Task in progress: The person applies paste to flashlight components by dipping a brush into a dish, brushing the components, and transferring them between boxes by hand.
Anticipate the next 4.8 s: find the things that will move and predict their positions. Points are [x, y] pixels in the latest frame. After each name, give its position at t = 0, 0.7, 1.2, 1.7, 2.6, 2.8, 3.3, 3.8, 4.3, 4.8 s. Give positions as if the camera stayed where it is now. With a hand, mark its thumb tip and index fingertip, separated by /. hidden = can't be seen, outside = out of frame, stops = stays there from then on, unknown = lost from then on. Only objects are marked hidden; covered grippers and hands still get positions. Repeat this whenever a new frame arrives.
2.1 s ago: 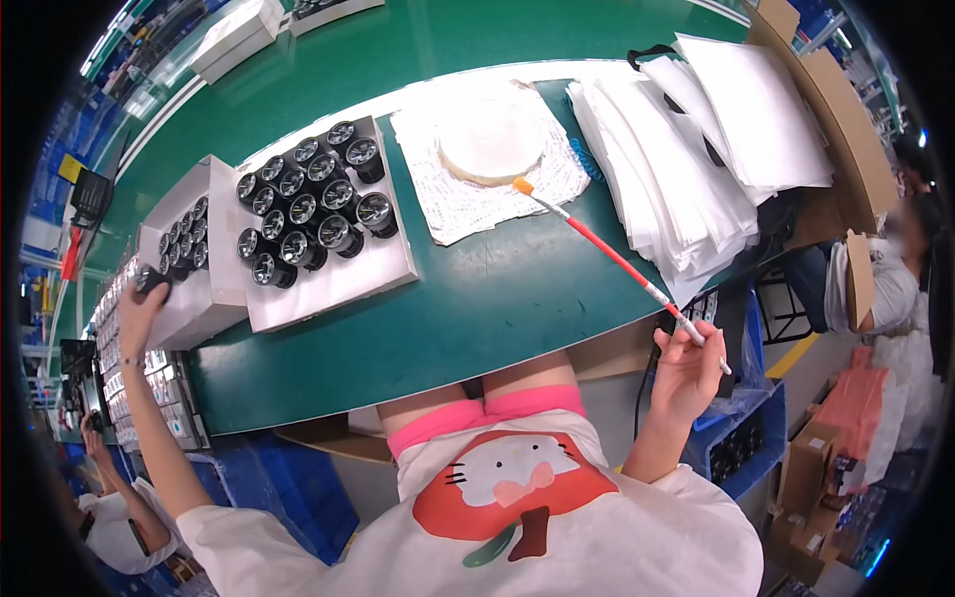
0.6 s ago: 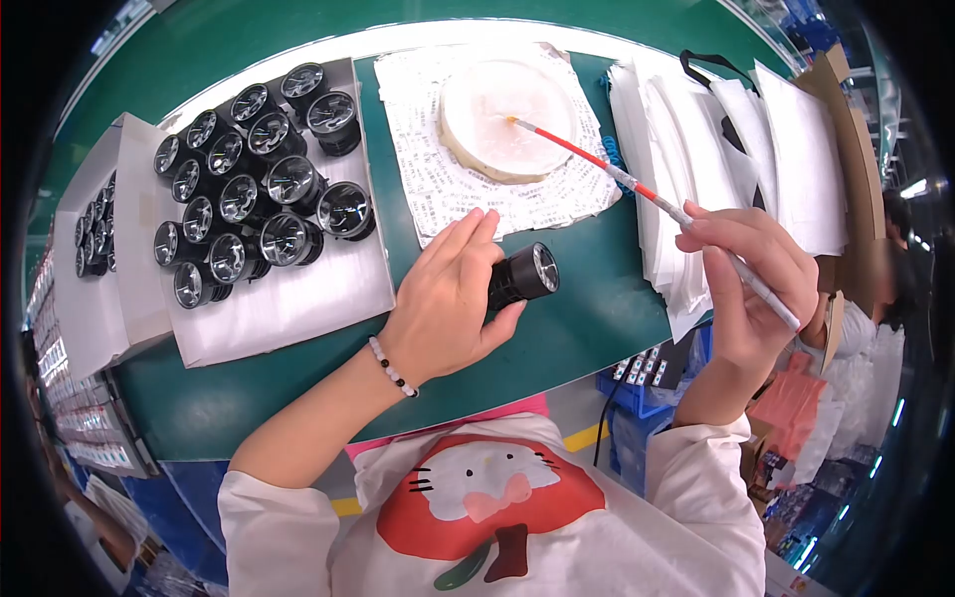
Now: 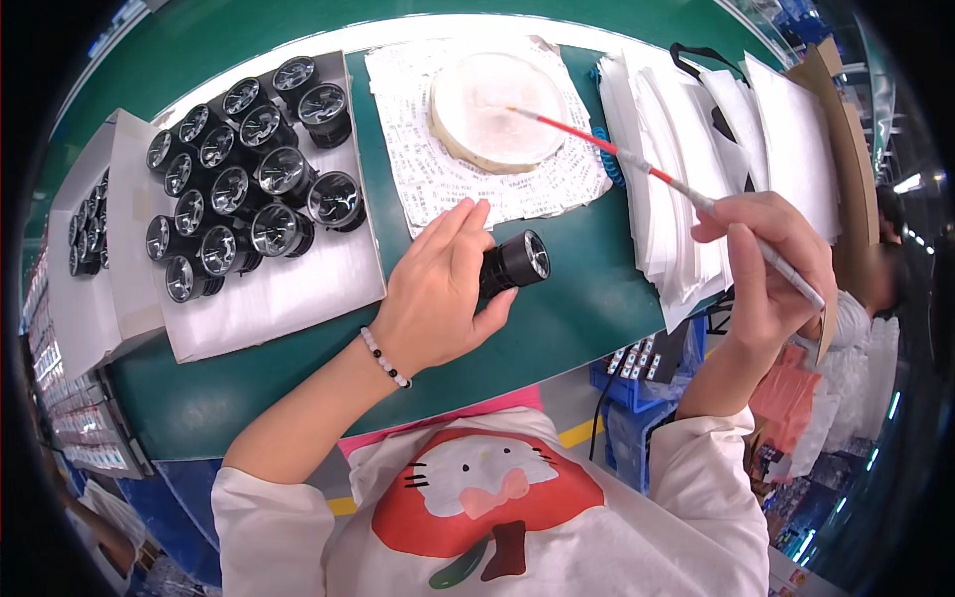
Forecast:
red-handled paintbrush: [664, 178] [647, 187] [657, 181] [664, 176] [645, 169] [638, 168] [652, 191] [660, 169] [658, 174] [648, 169]
right hand: [729, 224]/[725, 218] [702, 224]/[699, 222] [721, 218]/[720, 216] [734, 195]/[727, 188] [700, 191]/[708, 185] [693, 191]/[701, 189] [710, 194]/[706, 198] [733, 171]/[708, 179] [765, 165]/[709, 178] [756, 163]/[696, 172]

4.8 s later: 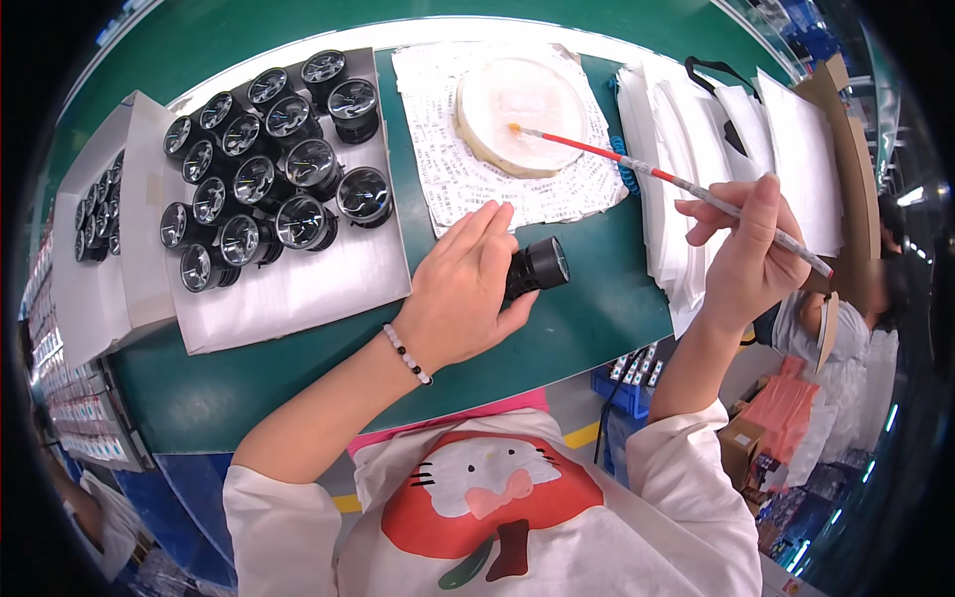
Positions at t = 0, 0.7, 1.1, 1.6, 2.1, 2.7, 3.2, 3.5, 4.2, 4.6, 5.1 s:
red-handled paintbrush: [673, 181] [685, 171] [698, 165] [694, 169] [695, 175] [675, 194] [685, 191] [669, 204] [650, 180] [660, 203] [735, 197]
left hand: [517, 287]/[519, 215] [517, 288]/[518, 214] [516, 287]/[518, 216] [521, 292]/[509, 242] [515, 289]/[513, 227] [517, 289]/[513, 228] [517, 287]/[517, 216] stops
right hand: [771, 180]/[716, 186] [775, 167]/[726, 180] [791, 169]/[741, 177] [782, 171]/[734, 180] [777, 179]/[730, 191] [761, 190]/[708, 206] [777, 200]/[722, 206] [782, 211]/[722, 218] [723, 183]/[688, 193] [728, 192]/[696, 216] [840, 273]/[800, 244]

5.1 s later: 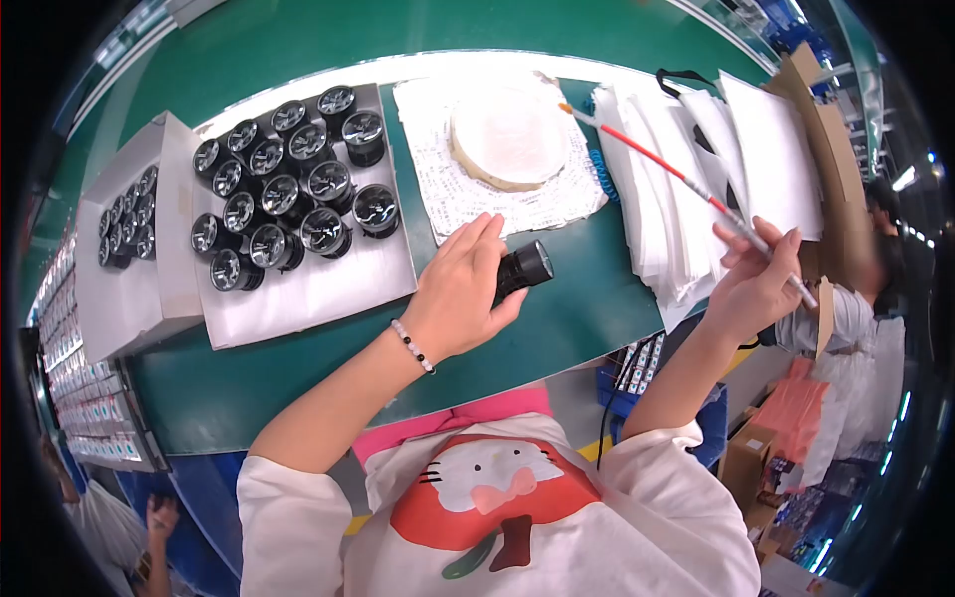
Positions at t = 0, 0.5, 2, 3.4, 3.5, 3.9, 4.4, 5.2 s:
red-handled paintbrush: [692, 185] [666, 219] [683, 223] [657, 310] stops
black flashlight head: [524, 269] [534, 302] [524, 280] [507, 242] [506, 242] [506, 238] [502, 235] [498, 233]
left hand: [511, 289]/[505, 224] [515, 323]/[523, 275] [511, 306]/[503, 257] [504, 269]/[496, 251] [505, 269]/[496, 251] [496, 259]/[494, 248] [485, 248]/[494, 248] [474, 239]/[496, 247]
right hand: [800, 237]/[759, 218] [743, 259]/[711, 244] [743, 299]/[728, 275] [760, 381]/[728, 369] [758, 377]/[725, 364] [757, 387]/[726, 369] stops

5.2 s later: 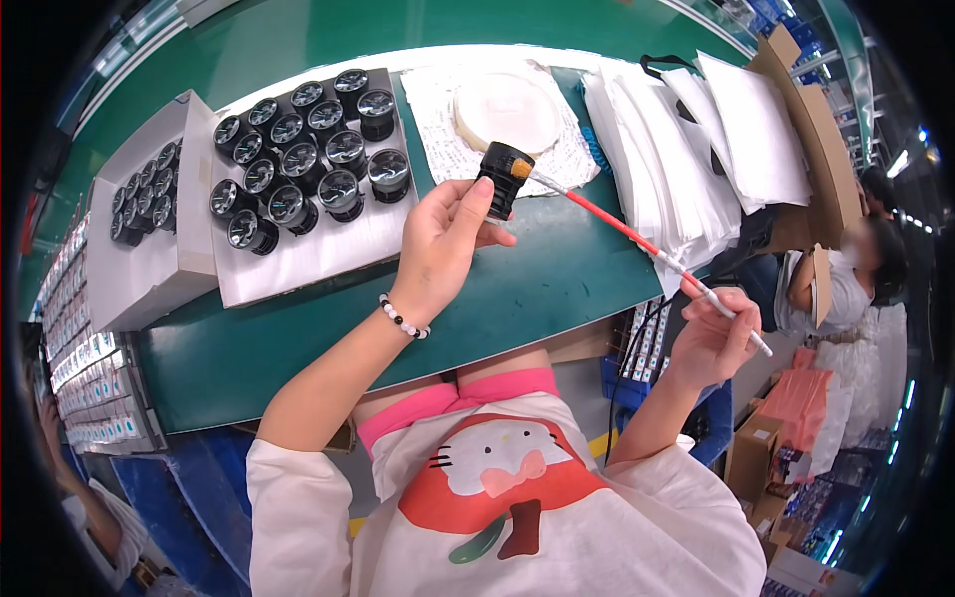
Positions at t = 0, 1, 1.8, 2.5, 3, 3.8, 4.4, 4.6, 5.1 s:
red-handled paintbrush: [648, 246] [660, 242] [634, 239] [638, 245] [645, 256] [652, 252] [648, 259] [642, 250] [629, 240]
black flashlight head: [501, 179] [478, 164] [496, 178] [489, 171] [483, 167] [484, 168] [470, 147] [474, 150] [477, 159]
left hand: [480, 180]/[500, 196] [444, 163]/[487, 185] [461, 165]/[513, 197] [455, 161]/[511, 194] [443, 159]/[505, 189] [446, 157]/[505, 191] [454, 180]/[455, 137] [444, 183]/[476, 149] [462, 194]/[485, 169]
right hand: [757, 316]/[721, 295] [755, 321]/[724, 296] [750, 322]/[718, 295] [750, 329]/[718, 302] [742, 328]/[714, 306] [747, 332]/[722, 310] [760, 363]/[734, 335] [758, 353]/[725, 321] [753, 339]/[713, 305]

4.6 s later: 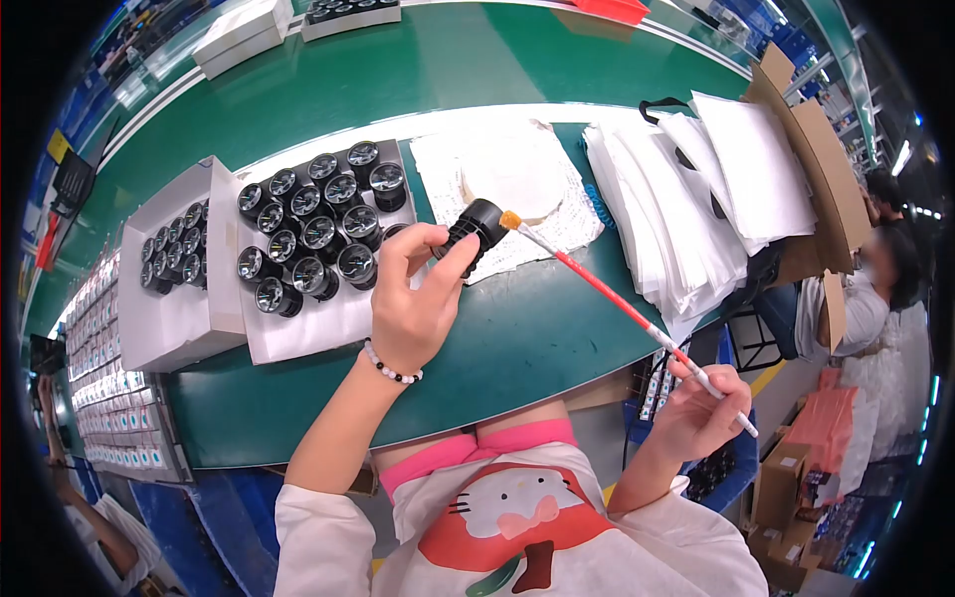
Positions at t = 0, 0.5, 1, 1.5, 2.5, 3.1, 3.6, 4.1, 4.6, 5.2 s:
red-handled paintbrush: [634, 315] [619, 309] [627, 321] [626, 326] [632, 332] [633, 321] [624, 323] [625, 330] [621, 336] [622, 340]
left hand: [449, 262]/[473, 235] [465, 272]/[483, 251] [455, 274]/[485, 253] [451, 266]/[479, 246] [459, 266]/[479, 253] [455, 269]/[485, 256] [453, 263]/[470, 240] [460, 259]/[461, 234] [462, 259]/[448, 222] [474, 265]/[449, 223]
right hand: [749, 404]/[716, 377] [740, 394]/[700, 365] [741, 400]/[702, 370] [739, 404]/[698, 375] [745, 415]/[704, 381] [745, 401]/[704, 366] [735, 403]/[692, 375] [730, 408]/[689, 379] [727, 409]/[684, 383] [724, 411]/[683, 387]

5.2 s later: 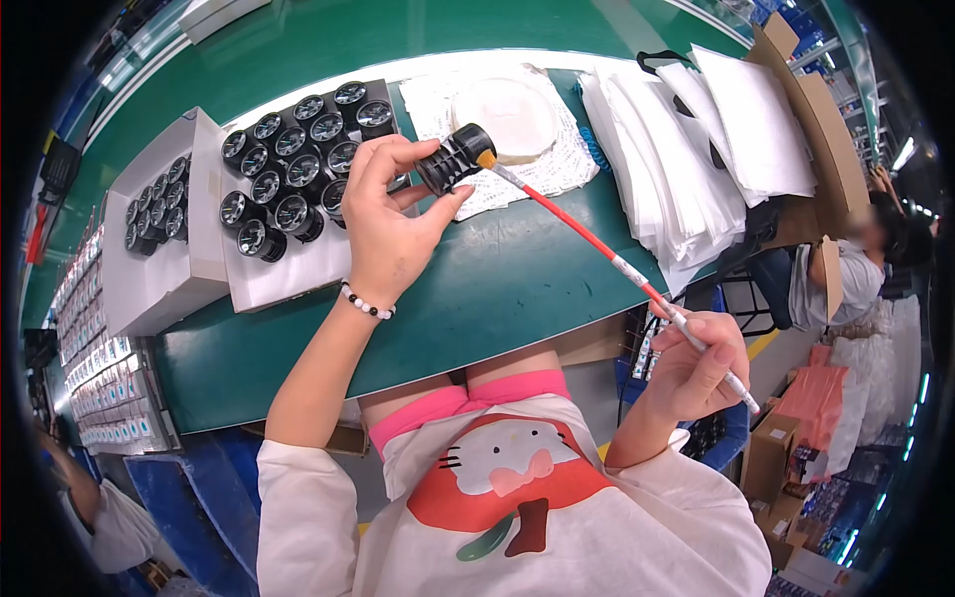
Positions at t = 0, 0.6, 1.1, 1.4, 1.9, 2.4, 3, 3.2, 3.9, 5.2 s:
red-handled paintbrush: [622, 266] [625, 246] [613, 259] [609, 266] [610, 276] [617, 253] [610, 266] [608, 257] [653, 243] [678, 303]
black flashlight head: [455, 158] [457, 160] [456, 159] [456, 159] [453, 156] [458, 158] [457, 160] [459, 161] [445, 145] [421, 151]
right hand: [735, 346]/[689, 320] [728, 365]/[699, 317] [710, 359]/[684, 325] [703, 364]/[681, 330] [707, 367]/[684, 333] [712, 369]/[689, 334] [695, 366]/[680, 335] [699, 361]/[678, 332] [755, 368]/[727, 324] [712, 336]/[685, 324]

